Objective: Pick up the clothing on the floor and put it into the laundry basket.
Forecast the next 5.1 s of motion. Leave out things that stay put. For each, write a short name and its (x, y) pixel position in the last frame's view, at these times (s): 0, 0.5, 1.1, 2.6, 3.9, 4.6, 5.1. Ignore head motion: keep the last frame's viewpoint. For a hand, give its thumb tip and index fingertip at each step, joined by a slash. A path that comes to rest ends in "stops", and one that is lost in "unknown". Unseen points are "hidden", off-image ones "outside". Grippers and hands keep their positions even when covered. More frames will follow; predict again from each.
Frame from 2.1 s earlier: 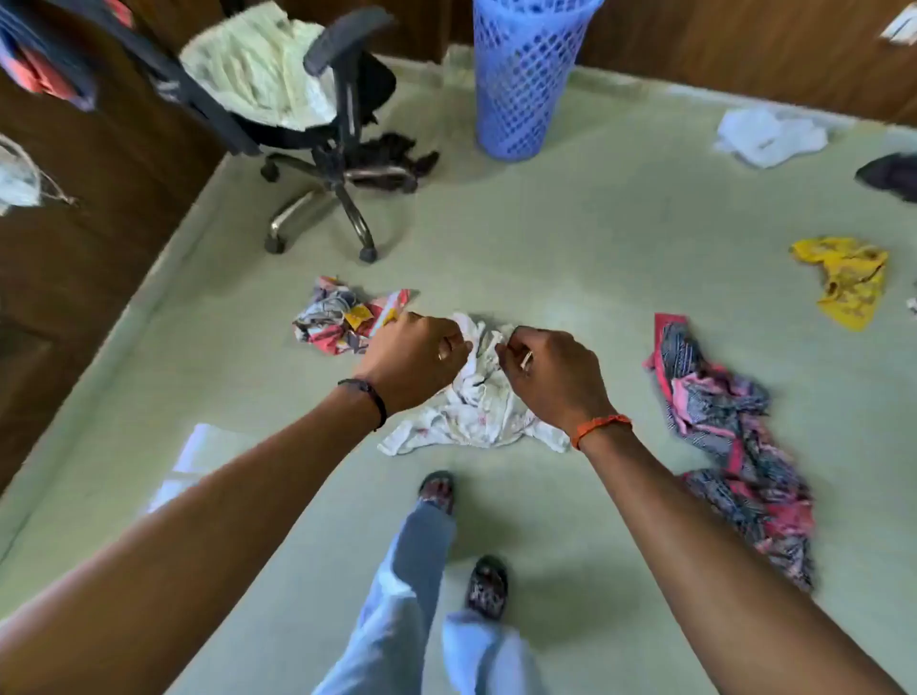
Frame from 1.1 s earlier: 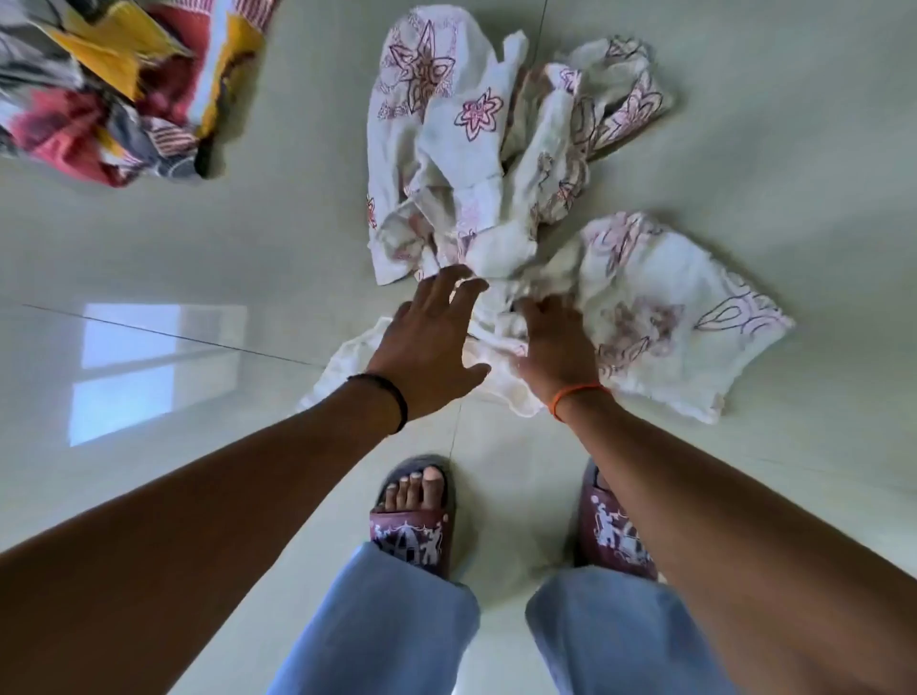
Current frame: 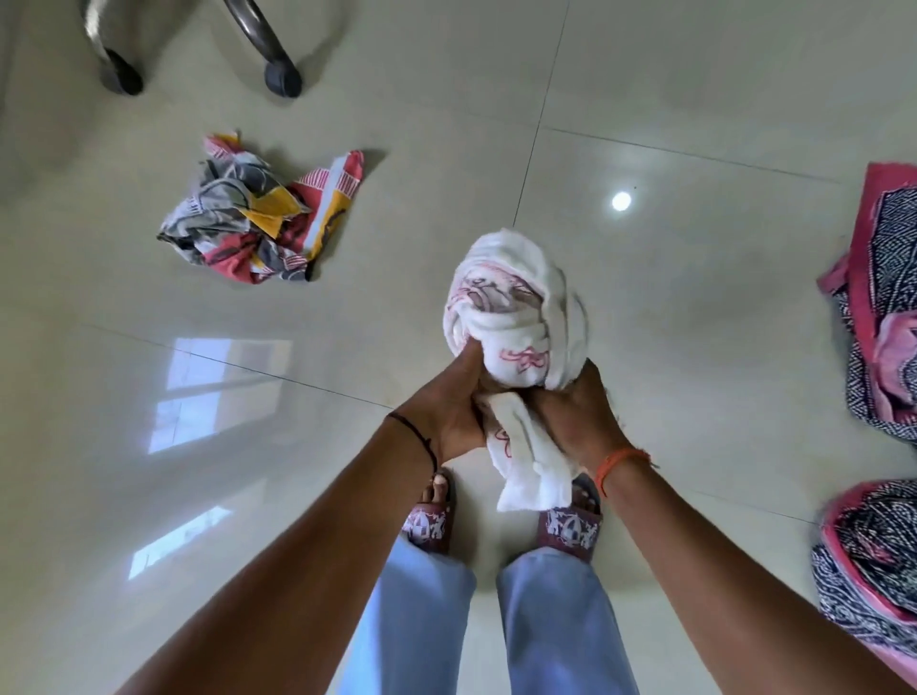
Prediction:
white cloth with red floral print: (516, 330) (381, 262) (285, 228) (204, 167) hidden hidden hidden
red, grey and yellow cloth: (261, 215) (261, 215) (261, 215) (180, 170) hidden hidden outside
left hand: (494, 322)/(538, 354) (398, 281)/(396, 274) (219, 182)/(229, 193) (139, 96)/(176, 112) unknown
right hand: (511, 373)/(519, 344) (358, 384)/(410, 227) (295, 235)/(313, 189) (197, 144)/(212, 125) unknown

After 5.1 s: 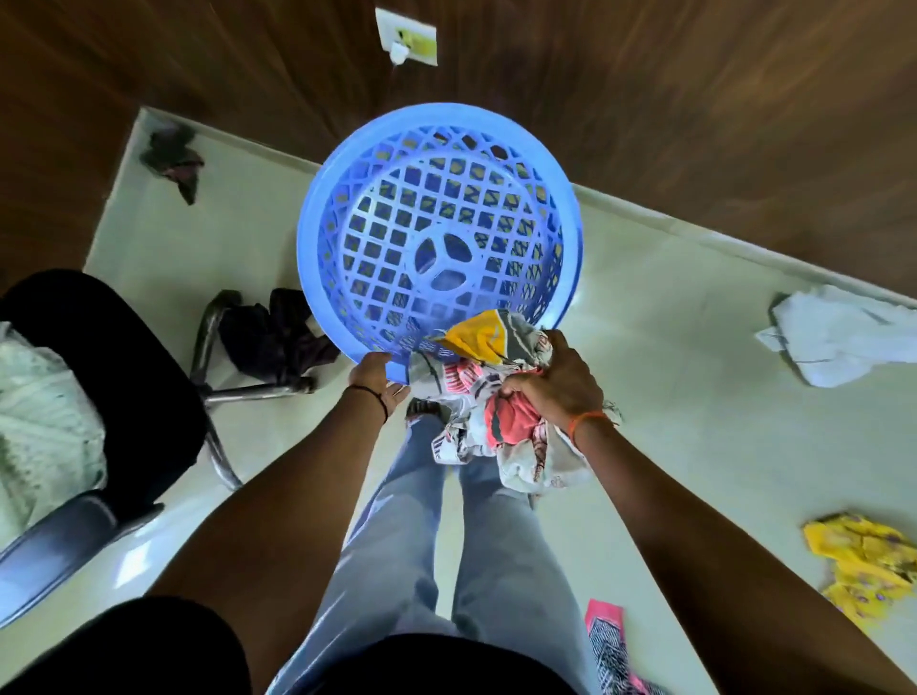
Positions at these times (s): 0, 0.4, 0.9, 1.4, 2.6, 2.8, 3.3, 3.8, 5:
white cloth with red floral print: (545, 456) (560, 457) (575, 442) (548, 439) (476, 433) (475, 429) (420, 540) (440, 519) (438, 325)
red, grey and yellow cloth: (484, 375) (492, 378) (495, 362) (477, 347) (417, 331) (419, 333) (384, 455) (413, 461) (468, 202)
round blue basket lid: (441, 244) (446, 243) (430, 241) (279, 272) (342, 539) (383, 547) (372, 525) (425, 465) (426, 455)
left hand: (395, 357)/(393, 357) (385, 360)/(383, 366) (363, 356)/(364, 340) (240, 434)/(235, 426) (220, 668)/(226, 631) (248, 633)/(258, 598) (264, 590)/(274, 564) (347, 505)/(350, 490) (376, 323)/(385, 314)
right hand: (500, 382)/(529, 344) (510, 383)/(534, 345) (514, 388)/(536, 337) (467, 423)/(509, 369) (361, 440)/(425, 377) (362, 432)/(417, 371) (318, 551)/(350, 493) (386, 496)/(401, 463) (454, 305)/(431, 320)

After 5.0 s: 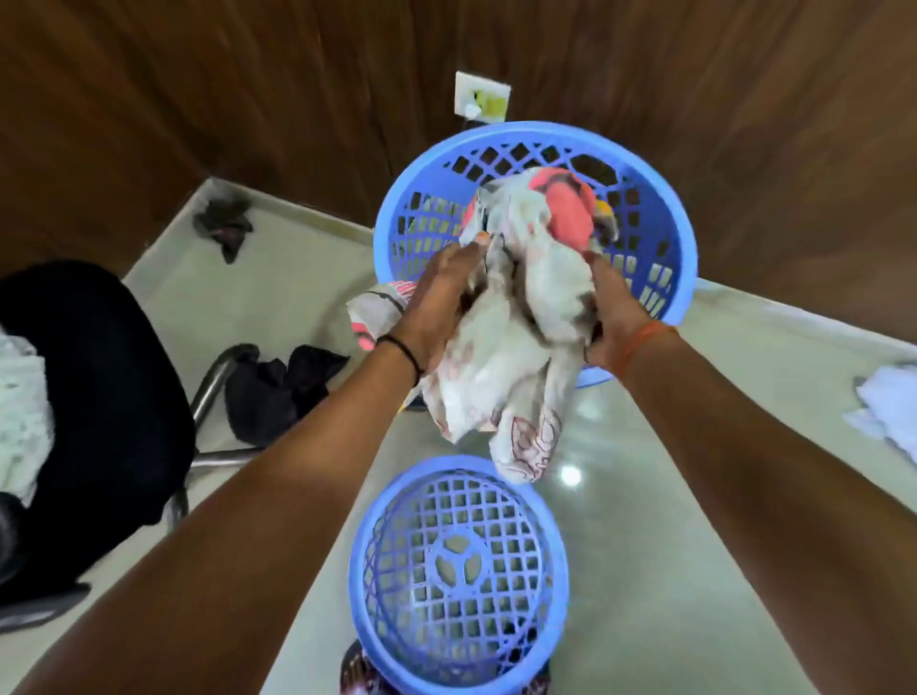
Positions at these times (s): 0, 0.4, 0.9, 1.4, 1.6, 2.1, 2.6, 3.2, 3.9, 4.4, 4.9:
white cloth with red floral print: (516, 337) (542, 335) (542, 335) hidden hidden hidden hidden hidden hidden hidden hidden
red, grey and yellow cloth: (552, 208) (486, 310) stops
left hand: (494, 240)/(492, 254) (500, 314)/(469, 291) (592, 414)/(601, 415) outside outside outside outside outside outside outside outside
right hand: (581, 247)/(547, 271) (554, 322)/(563, 315) (639, 460)/(628, 440) outside outside outside outside outside outside outside outside

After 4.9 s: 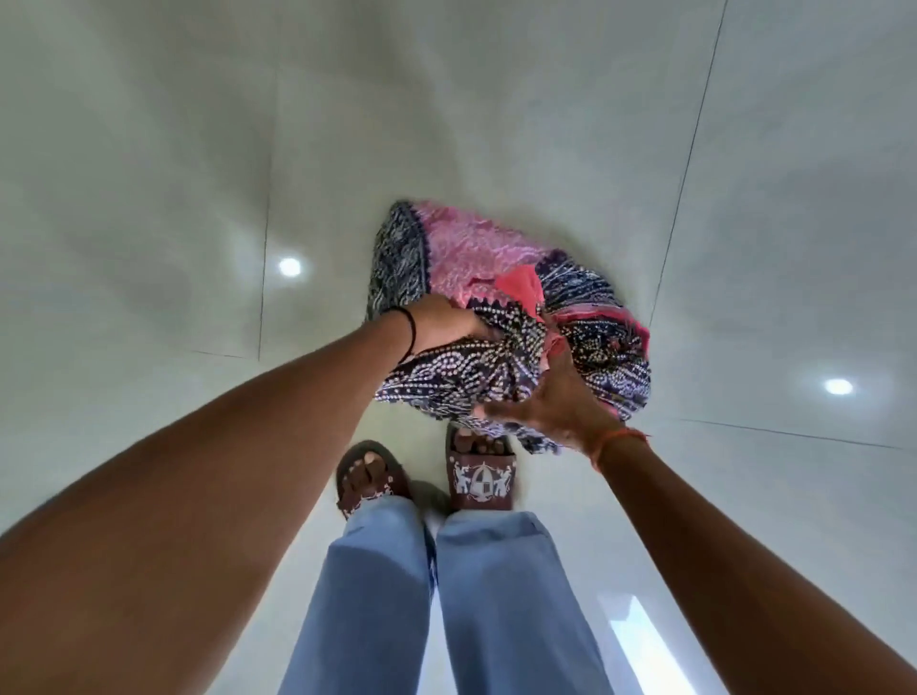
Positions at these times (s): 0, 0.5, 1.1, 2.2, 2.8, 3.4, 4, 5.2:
pink and black patterned cloth: (502, 322) (475, 379) (343, 373) hidden hidden hidden hidden hidden
left hand: (512, 332)/(476, 330) (478, 413)/(456, 305) (323, 303)/(357, 314) unknown
right hand: (471, 408)/(531, 308) (507, 365)/(488, 373) (325, 418)/(390, 253) unknown

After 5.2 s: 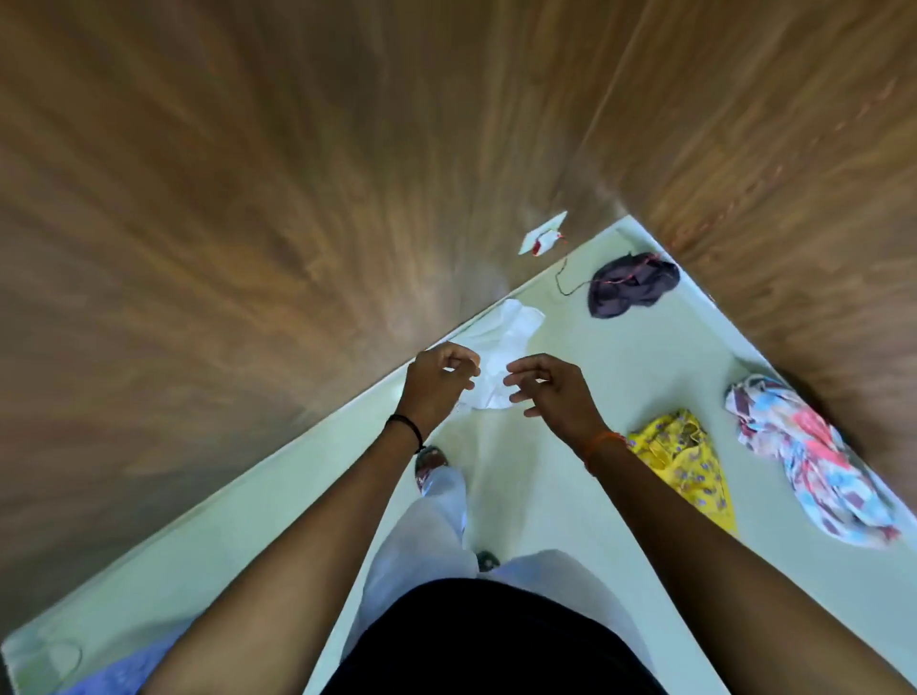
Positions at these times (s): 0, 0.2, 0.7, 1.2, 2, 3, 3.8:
dark purple cloth: (630, 284) (630, 284) (630, 284) (630, 284) (559, 347) (547, 382) (568, 326)
white cloth with striped edge: (494, 348) (494, 348) (494, 348) (494, 348) (494, 348) (501, 363) (518, 355)
left hand: (466, 370)/(474, 369) (527, 329)/(536, 331) (575, 314)/(581, 313) (563, 340)/(568, 341) (516, 352)/(497, 336) (525, 386)/(506, 344) (525, 335)/(517, 326)
right hand: (523, 382)/(511, 376) (580, 341)/(567, 332) (603, 326)/(596, 320) (604, 334)/(599, 320) (563, 347)/(577, 325) (523, 365)/(522, 359) (515, 372)/(514, 307)

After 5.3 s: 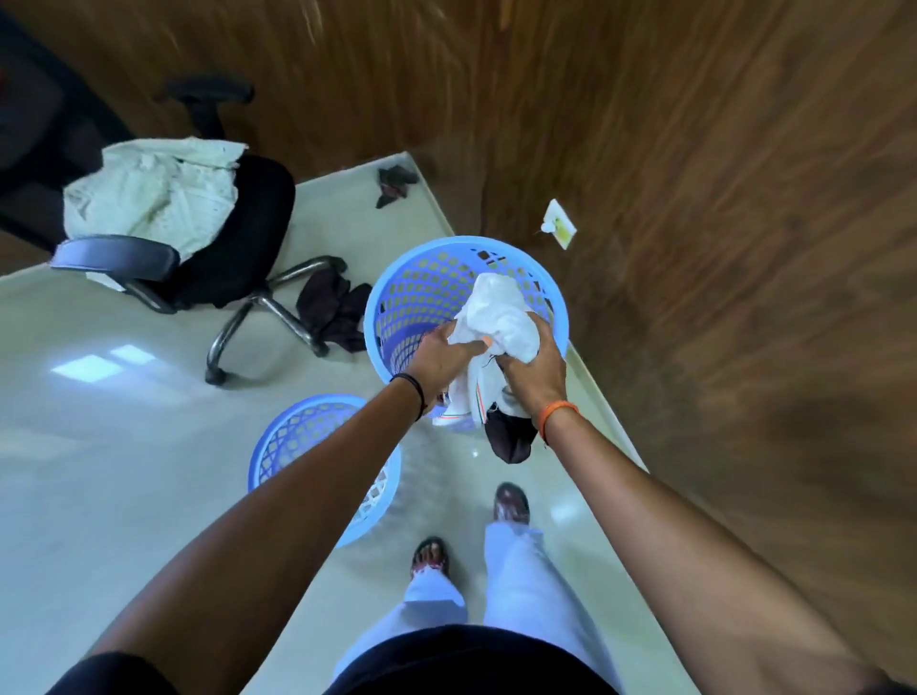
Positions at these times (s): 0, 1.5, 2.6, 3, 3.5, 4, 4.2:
dark purple cloth: (509, 430) (420, 427) hidden hidden hidden hidden hidden
white cloth with striped edge: (490, 337) (431, 390) hidden hidden hidden hidden hidden
left hand: (488, 340)/(473, 324) (674, 538)/(683, 551) outside outside outside outside outside
right hand: (496, 346)/(514, 317) (714, 636)/(726, 624) outside outside outside outside outside

